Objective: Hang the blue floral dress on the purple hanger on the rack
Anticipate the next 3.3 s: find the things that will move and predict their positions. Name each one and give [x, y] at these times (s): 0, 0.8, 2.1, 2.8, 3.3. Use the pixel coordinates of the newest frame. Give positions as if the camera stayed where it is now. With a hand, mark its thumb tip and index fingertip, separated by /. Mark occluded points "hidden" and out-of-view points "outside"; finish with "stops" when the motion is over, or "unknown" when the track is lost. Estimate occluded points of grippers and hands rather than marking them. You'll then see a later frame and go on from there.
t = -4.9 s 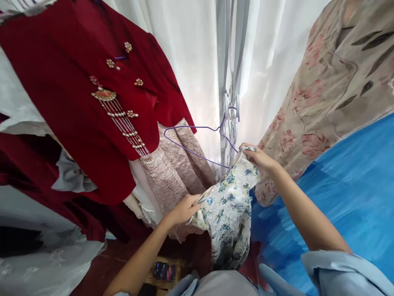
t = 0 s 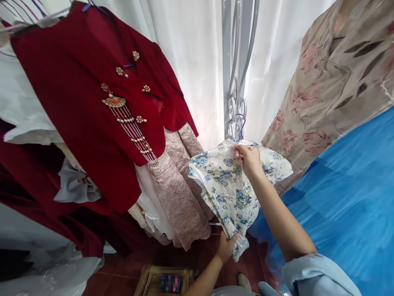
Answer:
blue floral dress: [233, 183] [242, 188] [229, 181] [262, 228] [249, 214]
left hand: [239, 235]/[235, 229] [230, 152]/[234, 144] unknown
right hand: [234, 144]/[236, 150] [235, 144]/[236, 150] [220, 202]/[222, 194] [282, 189]/[282, 193] [261, 160]/[261, 160]

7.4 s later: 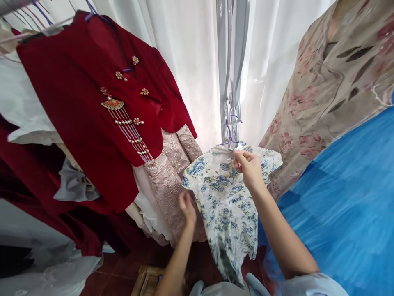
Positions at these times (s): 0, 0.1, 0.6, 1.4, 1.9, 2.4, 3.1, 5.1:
blue floral dress: [228, 197] [228, 199] [237, 189] [236, 182] [233, 186] [234, 197] [254, 252] [220, 248]
left hand: [180, 187]/[182, 183] [178, 174]/[180, 169] [240, 161]/[238, 165] [191, 133]/[191, 133] [194, 159]/[199, 150] unknown
right hand: [233, 150]/[234, 157] [233, 153]/[234, 160] [239, 165]/[238, 171] [235, 215]/[237, 222] [224, 220]/[226, 227] [227, 221]/[231, 213] [263, 222]/[259, 225] [206, 204]/[205, 197]

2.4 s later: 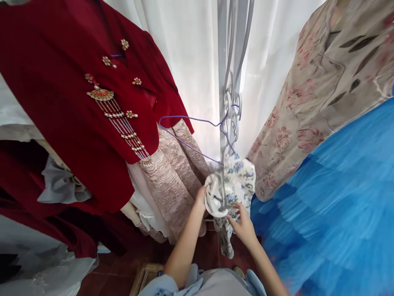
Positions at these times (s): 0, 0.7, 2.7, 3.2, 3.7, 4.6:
blue floral dress: [233, 191] [254, 243] [224, 242] [227, 200] [228, 180] [228, 178]
purple wire hanger: [208, 138] [208, 138] hidden hidden [235, 147] [235, 147]
right hand: [226, 215]/[230, 206] [264, 214]/[260, 217] [208, 199]/[206, 192] [247, 252]/[242, 256] [229, 204]/[230, 202] [226, 199]/[228, 208]

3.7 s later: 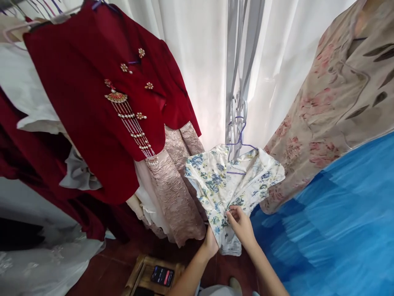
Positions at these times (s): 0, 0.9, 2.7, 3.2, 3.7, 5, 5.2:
blue floral dress: [229, 187] [229, 185] [219, 180] [232, 237] [269, 230] [219, 185] [226, 183]
left hand: [212, 217]/[226, 215] [224, 227]/[222, 223] [180, 120]/[183, 130] [238, 199]/[238, 204] [227, 230]/[228, 232] [207, 138]/[207, 140] [196, 148]/[198, 146]
right hand: [227, 212]/[229, 210] [224, 207]/[225, 216] [221, 205]/[220, 207] [225, 217]/[223, 214] [288, 184]/[293, 182] [259, 161]/[260, 166] [261, 159]/[263, 164]

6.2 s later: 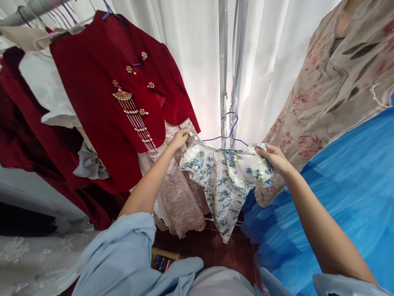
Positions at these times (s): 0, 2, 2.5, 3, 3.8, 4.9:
blue floral dress: [225, 177] [223, 188] [223, 183] [225, 183] [223, 181] [225, 175]
right hand: [255, 149]/[253, 151] [237, 220]/[236, 217] [214, 202]/[216, 207] [220, 205]/[222, 210] [221, 133]/[221, 140] [227, 162]/[227, 170]

